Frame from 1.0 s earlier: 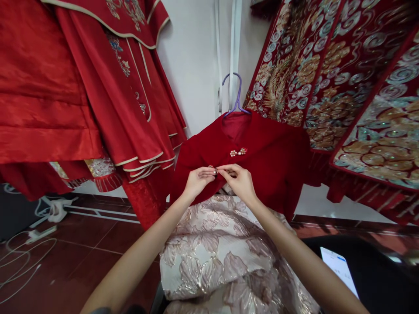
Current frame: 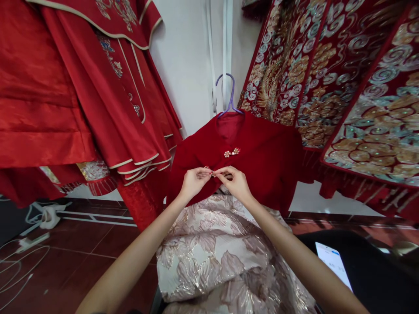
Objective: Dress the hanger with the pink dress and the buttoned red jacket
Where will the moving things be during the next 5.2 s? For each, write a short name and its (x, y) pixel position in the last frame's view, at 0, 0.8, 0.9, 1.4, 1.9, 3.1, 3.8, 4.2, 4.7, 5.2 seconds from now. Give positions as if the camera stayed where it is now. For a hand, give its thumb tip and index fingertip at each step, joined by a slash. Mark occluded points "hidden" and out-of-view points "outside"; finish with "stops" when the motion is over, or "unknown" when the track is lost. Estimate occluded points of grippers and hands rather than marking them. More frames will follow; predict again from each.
left hand: (212, 176)/(212, 173) (211, 199)/(210, 183) (225, 199)/(222, 187) (287, 230)/(289, 212) (278, 232)/(261, 207) (233, 221)/(231, 205) (223, 204)/(222, 200) stops
right hand: (218, 174)/(215, 174) (276, 195)/(280, 178) (277, 194)/(277, 184) (299, 172)/(295, 167) (254, 202)/(248, 199) (253, 200)/(251, 194) (229, 197)/(222, 195) (229, 197)/(221, 196) (228, 197)/(225, 193) (227, 198)/(224, 193)

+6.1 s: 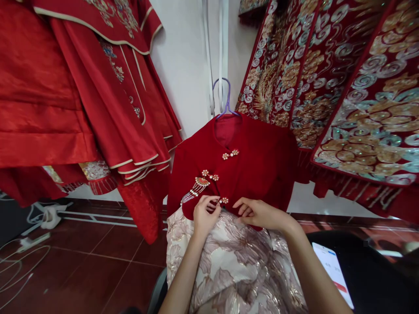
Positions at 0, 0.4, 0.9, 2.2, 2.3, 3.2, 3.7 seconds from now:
red velvet jacket: (231, 169) (231, 169) (231, 168) (232, 168) (232, 168) (240, 166) (240, 165)
left hand: (218, 205)/(220, 198) (221, 205)/(222, 202) (223, 205)/(220, 204) (212, 176)/(215, 174) (214, 174)/(216, 174) (243, 157)/(231, 162) (238, 155)/(234, 153)
right hand: (238, 221)/(236, 211) (227, 205)/(226, 196) (226, 206)/(225, 203) (234, 205)/(240, 201) (233, 204)/(240, 201) (264, 198)/(282, 208) (268, 192)/(281, 202)

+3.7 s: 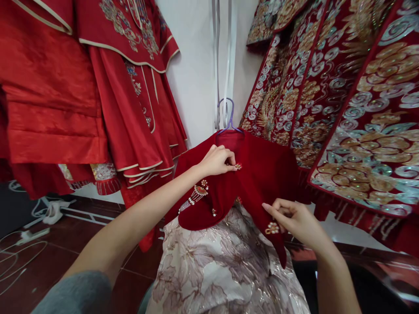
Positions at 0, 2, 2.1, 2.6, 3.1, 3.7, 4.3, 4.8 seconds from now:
red velvet jacket: (237, 179) (170, 193) stops
pink floral dress: (227, 263) (219, 238) (219, 239) (220, 237) (219, 240) (221, 242) (220, 241) (223, 239)
purple wire hanger: (230, 125) (230, 125) (230, 125) (230, 125) (230, 125) (223, 137) (223, 138) (227, 137)
left hand: (237, 168)/(234, 166) (200, 151)/(189, 157) (200, 151)/(188, 157) (185, 159)/(184, 164) unknown
right hand: (265, 208)/(278, 220) (266, 147)/(275, 152) (265, 148)/(275, 152) (277, 152)/(280, 155) (295, 194)/(284, 192) (285, 210)/(285, 178) (287, 178)/(312, 146) (261, 152)/(258, 138)

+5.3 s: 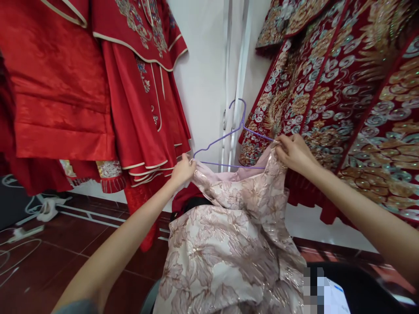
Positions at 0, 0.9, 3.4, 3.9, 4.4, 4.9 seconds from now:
red velvet jacket: (186, 195) (186, 195) hidden (236, 172) (241, 170) (242, 168)
left hand: (198, 163)/(195, 156) (202, 143)/(202, 144) unknown
right hand: (277, 147)/(273, 145) (284, 139)/(282, 141) unknown

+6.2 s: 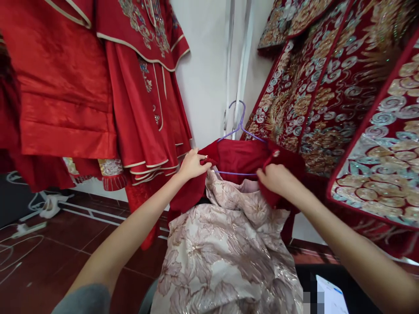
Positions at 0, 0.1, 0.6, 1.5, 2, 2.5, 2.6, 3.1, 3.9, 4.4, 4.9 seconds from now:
red velvet jacket: (241, 160) (245, 165) (241, 159) (247, 179) stops
left hand: (209, 163)/(206, 166) (209, 164)/(206, 165) (209, 166)/(207, 165) (209, 166)/(208, 165) (233, 155)/(237, 158) (238, 172)/(235, 167) (240, 174)/(235, 167) (241, 174)/(242, 170) stops

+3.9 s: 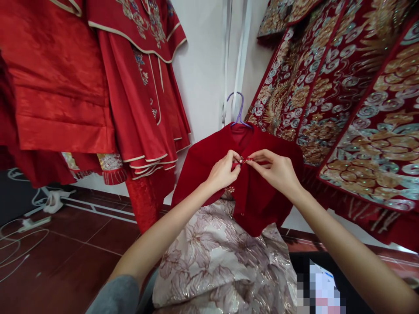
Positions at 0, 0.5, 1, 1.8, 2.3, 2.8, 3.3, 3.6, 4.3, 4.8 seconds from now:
left hand: (238, 166)/(240, 161) (238, 165)/(240, 161) (240, 165)/(240, 163) (242, 165)/(243, 166) (240, 161)/(241, 159) (230, 170)/(235, 173) (239, 197)/(242, 197) (222, 184)/(216, 178) (220, 183)/(218, 178) (218, 182)/(219, 178)
right hand: (249, 162)/(249, 159) (250, 162)/(249, 160) (247, 163)/(244, 160) (247, 165)/(249, 160) (255, 172)/(262, 160) (256, 188)/(272, 175) (231, 199)/(235, 190) (228, 193)/(232, 188) (224, 182)/(227, 176) (222, 180)/(223, 176)

